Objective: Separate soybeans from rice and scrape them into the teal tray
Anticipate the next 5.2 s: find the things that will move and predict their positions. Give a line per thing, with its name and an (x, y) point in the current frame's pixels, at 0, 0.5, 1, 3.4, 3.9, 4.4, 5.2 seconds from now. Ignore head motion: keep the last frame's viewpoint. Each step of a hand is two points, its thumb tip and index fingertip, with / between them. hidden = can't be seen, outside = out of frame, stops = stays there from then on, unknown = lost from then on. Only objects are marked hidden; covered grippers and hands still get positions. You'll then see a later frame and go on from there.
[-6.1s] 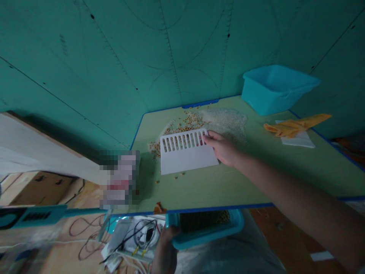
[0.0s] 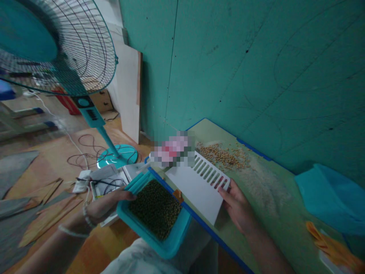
white slotted plastic scraper: (200, 185) (204, 181) (199, 184) (234, 174) (231, 176) (228, 180) (227, 179)
teal tray of beans: (155, 211) (152, 208) (153, 207) hidden hidden hidden (197, 235)
right hand: (219, 186)/(216, 177) (223, 183)/(223, 176) (218, 184)/(217, 178) (253, 175)/(249, 172) (250, 176)/(247, 174) (248, 177)/(245, 175) (248, 178)/(243, 175)

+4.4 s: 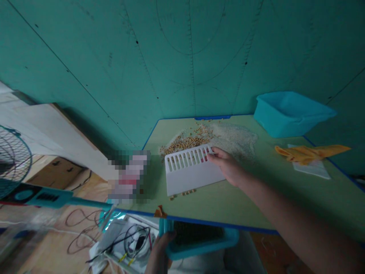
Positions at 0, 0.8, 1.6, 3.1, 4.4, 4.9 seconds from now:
white slotted plastic scraper: (193, 170) (191, 171) (188, 176) (198, 198) (195, 191) (198, 155)
right hand: (206, 155)/(205, 154) (204, 157)/(202, 155) (202, 161)/(200, 159) (220, 192)/(214, 185) (212, 182)/(211, 177) (215, 150)/(214, 147)

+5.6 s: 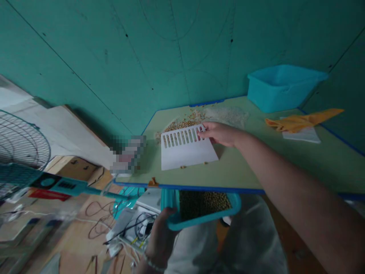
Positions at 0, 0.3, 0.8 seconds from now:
white slotted plastic scraper: (187, 148) (187, 155) (185, 163)
teal tray of beans: (201, 206) (199, 203) (192, 201)
left hand: (175, 208)/(177, 203) (173, 205)/(175, 202) (171, 200)/(171, 191)
right hand: (198, 137)/(195, 133) (200, 146)/(195, 140) (199, 154)/(196, 149)

